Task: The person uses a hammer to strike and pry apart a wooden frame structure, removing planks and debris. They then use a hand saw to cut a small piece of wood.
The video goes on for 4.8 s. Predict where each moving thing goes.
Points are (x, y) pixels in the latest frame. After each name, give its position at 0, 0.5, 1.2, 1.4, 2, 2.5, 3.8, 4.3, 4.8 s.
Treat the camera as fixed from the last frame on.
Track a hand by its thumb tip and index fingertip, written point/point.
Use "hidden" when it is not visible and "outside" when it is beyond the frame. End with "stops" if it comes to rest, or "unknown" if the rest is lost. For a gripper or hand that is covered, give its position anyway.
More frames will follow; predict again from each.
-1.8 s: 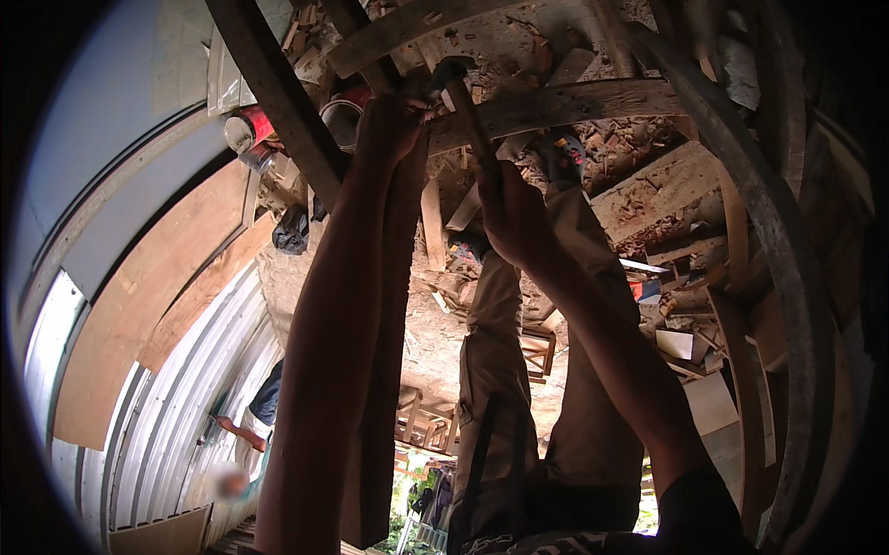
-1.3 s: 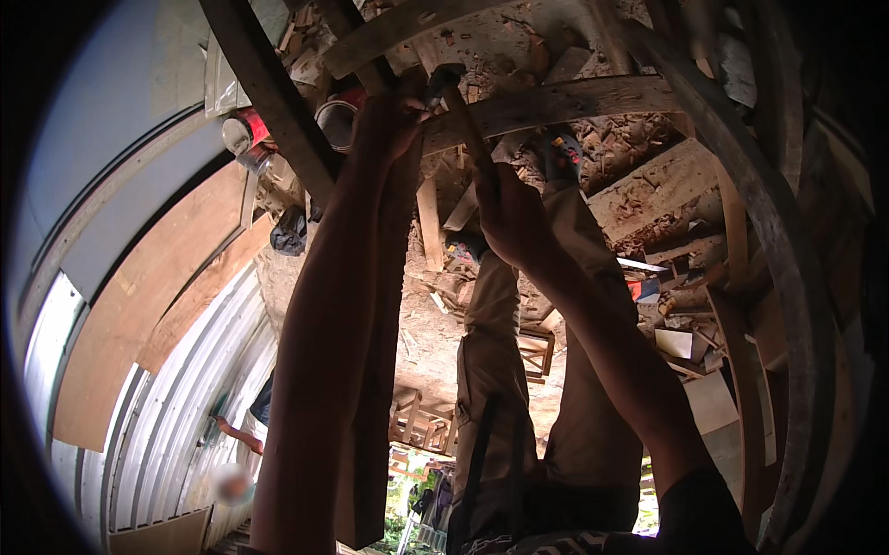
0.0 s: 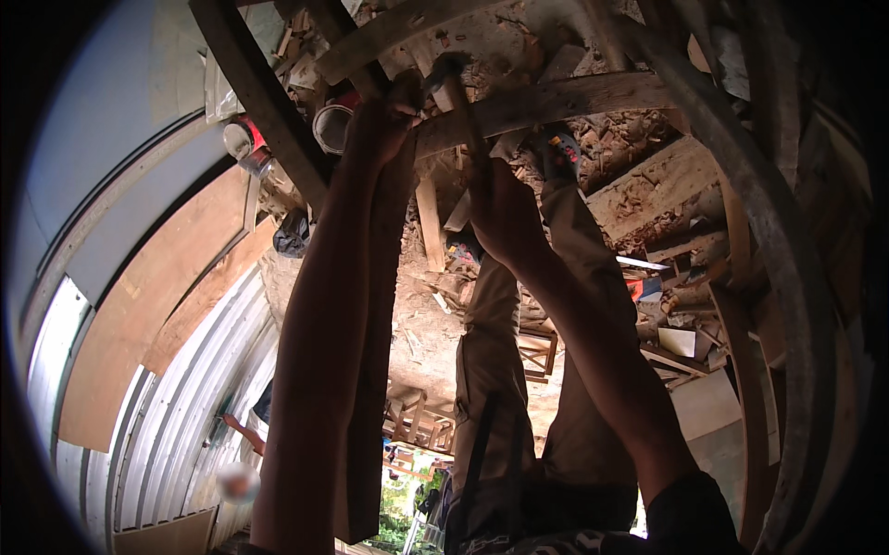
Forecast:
claw hammer with wooden handle: (464, 112) (462, 107) (455, 131) (488, 97) (487, 99) (518, 81) (514, 87) (464, 139) (521, 112)
left hand: (418, 119)/(412, 116) (423, 173)/(412, 91) (418, 162)/(413, 84) (415, 170)/(410, 89) (405, 165)/(410, 93) (410, 160)/(411, 90) (405, 161)/(405, 93) (405, 171)/(403, 116) (413, 161)/(399, 115)
right hand: (474, 176)/(481, 175) (471, 168)/(480, 166) (461, 185)/(472, 168) (470, 171)/(477, 174) (474, 171)/(480, 170) (483, 170)/(498, 146) (497, 165)/(506, 162) (477, 193)/(486, 192) (484, 187)/(490, 190)

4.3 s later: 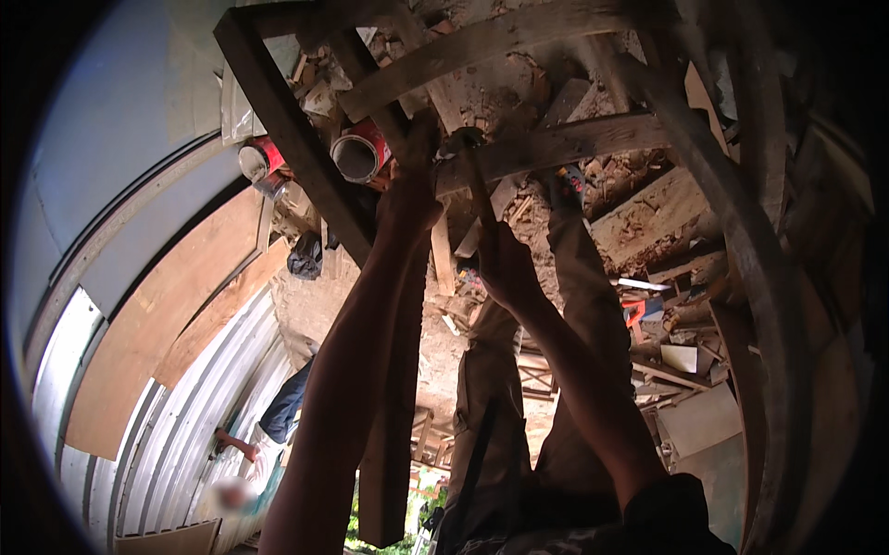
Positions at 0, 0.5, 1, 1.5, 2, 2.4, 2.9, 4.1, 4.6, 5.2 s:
claw hammer with wooden handle: (475, 180) (526, 153) (483, 177) (532, 167) (477, 178) (529, 151) (487, 179) (513, 168) (464, 202) (563, 200)
left hand: (420, 208)/(417, 155) (428, 199)/(414, 154) (425, 207)/(412, 165) (432, 185)/(418, 136) (431, 192)/(419, 142) (347, 143)/(301, 121) (348, 143)/(307, 116) (348, 149)/(304, 122) (350, 145)/(313, 118) (345, 147)/(329, 136)
right hand: (488, 231)/(496, 229) (495, 225)/(500, 227) (487, 233)/(493, 223) (494, 226)/(497, 231) (479, 230)/(484, 232) (503, 212)/(508, 219) (466, 238)/(473, 235) (484, 226)/(487, 230) (475, 240)/(481, 247) (492, 227)/(486, 242)

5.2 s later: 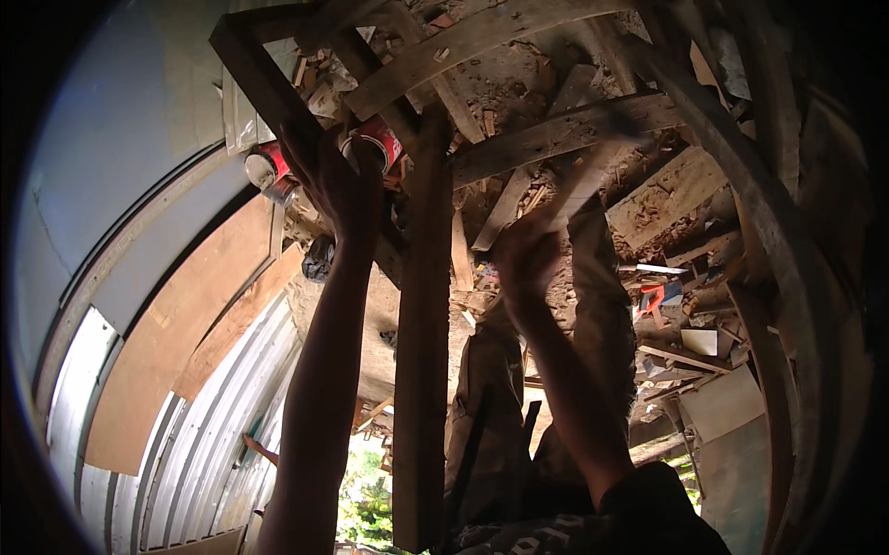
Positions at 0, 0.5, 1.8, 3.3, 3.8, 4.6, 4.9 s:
claw hammer with wooden handle: (581, 187) (522, 161) (514, 175) (478, 179) (565, 254) (553, 160) (548, 161)
wooden chair frame: (558, 133) (555, 130) (554, 130) (556, 127) (576, 173) (564, 202) (549, 285)
left hand: (356, 145)/(338, 135) (358, 143)/(323, 121) (356, 145)/(333, 130) (353, 137)/(345, 107) (382, 208)/(408, 188) (318, 273)/(367, 246) (352, 353)/(341, 304)
right hand: (511, 219)/(506, 235) (508, 225)/(519, 206) (505, 229)/(513, 226) (479, 216)/(486, 212) (538, 267)/(532, 268) (546, 172)/(557, 195) (544, 170)/(546, 178)

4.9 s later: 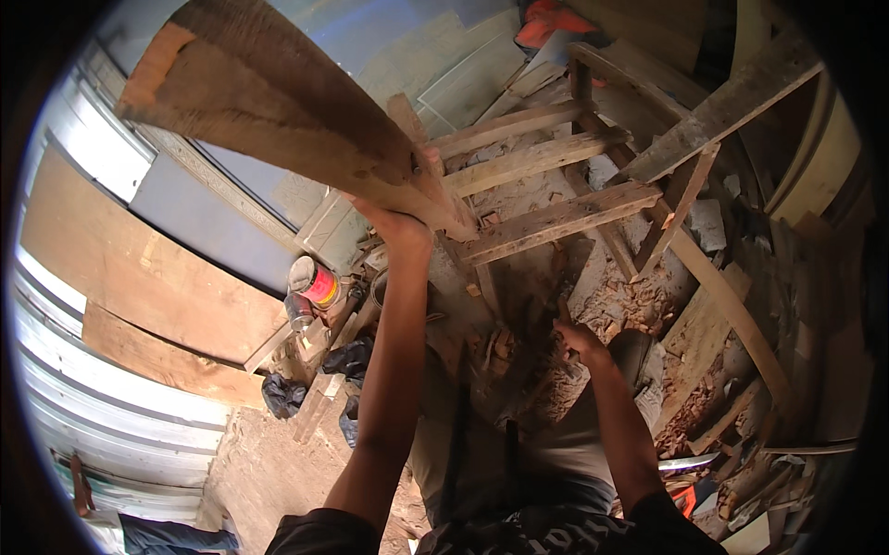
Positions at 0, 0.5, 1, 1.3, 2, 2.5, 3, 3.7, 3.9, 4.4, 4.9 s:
claw hammer with wooden handle: (563, 308) (560, 311) (624, 221) (536, 246) (552, 255) (624, 213) (591, 296) (569, 336) (566, 336) (577, 338) (566, 333)
wooden chair frame: (563, 219) (552, 229) (526, 231) (528, 227) (518, 229) (494, 231) (511, 223) (516, 244) (513, 233) (484, 239) (474, 243)
left hand: (339, 194)/(386, 140) (351, 174)/(401, 130) (352, 150)/(413, 125) (350, 146)/(413, 122) (328, 89)/(414, 85) (331, 93)/(429, 85) (312, 117)/(403, 106) (317, 120)/(408, 114) (268, 108)/(350, 63) (244, 119)/(325, 37) (300, 81)/(414, 47)
right hand: (559, 317)/(560, 333) (554, 327)/(563, 345) (594, 270)/(571, 283) (531, 281)/(529, 293) (551, 281)/(542, 304) (626, 240)/(601, 264) (583, 323)/(570, 343) (566, 344)/(558, 368) (567, 343)/(557, 364) (579, 342)/(564, 354) (563, 337)/(552, 349)

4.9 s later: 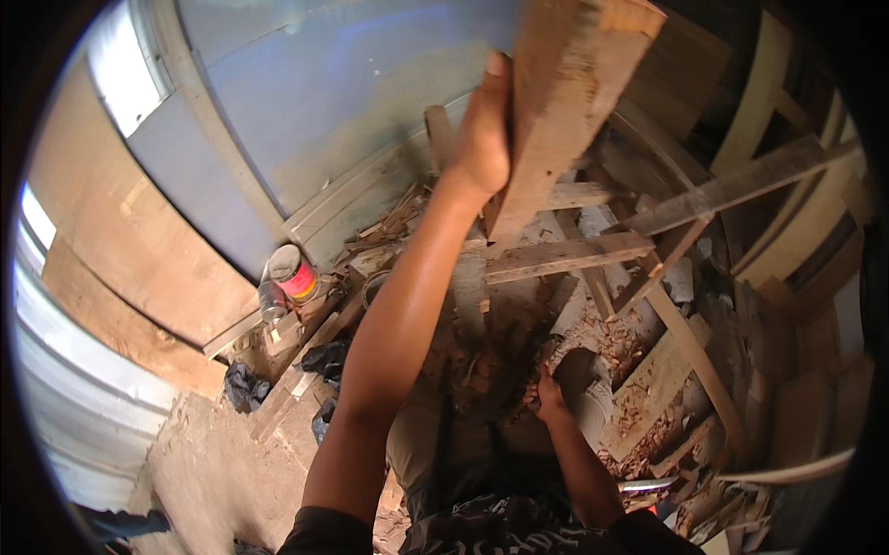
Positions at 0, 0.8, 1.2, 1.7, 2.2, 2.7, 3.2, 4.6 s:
claw hammer with wooden handle: (547, 358) (547, 361) (543, 362) (530, 367) (549, 368) (546, 365) (538, 322) (553, 348)
wooden chair frame: (569, 255) (570, 257) (570, 257) (577, 257) (572, 255) (572, 255) (569, 254) (590, 257)
left hand: (472, 64)/(547, 81) (477, 63)/(545, 96) (472, 86)/(522, 106) (455, 122)/(514, 125) (467, 124)/(521, 129) (478, 125)/(530, 133) (476, 119)/(523, 126) (445, 91)/(495, 62)
right hand: (545, 361)/(531, 372) (545, 357)/(537, 376) (540, 361)/(532, 379) (529, 366)/(522, 384) (551, 367)/(542, 384) (549, 365)/(538, 379) (527, 341)/(516, 356) (544, 355)/(542, 363)

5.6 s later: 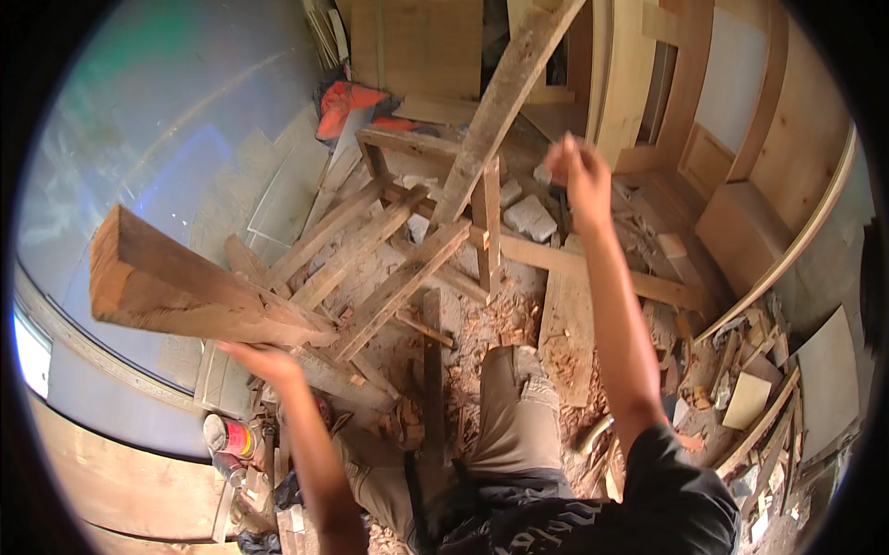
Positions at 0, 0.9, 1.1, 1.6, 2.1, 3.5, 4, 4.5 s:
hand saw with orange handle: hidden (676, 395) (671, 400) (686, 368) (784, 54) outside outside outside
wooden chair frame: (403, 287) (407, 281) (407, 281) (407, 281) (382, 242) (379, 207) (389, 194) (393, 199)
left hand: (223, 336)/(216, 296) (482, 396)/(482, 389) (504, 391)/(503, 387) (559, 345)/(559, 343) (529, 96)/(496, 59) (579, 104)/(567, 79) (588, 107)/(575, 85) (595, 109)/(578, 86)
right hand: (568, 141)/(557, 146) (636, 436)/(651, 425) (639, 440)/(652, 431) (661, 427)/(664, 431) (812, 418)/(794, 433) (388, 87)/(408, 87) (381, 69)/(422, 55) (402, 48)/(448, 41)

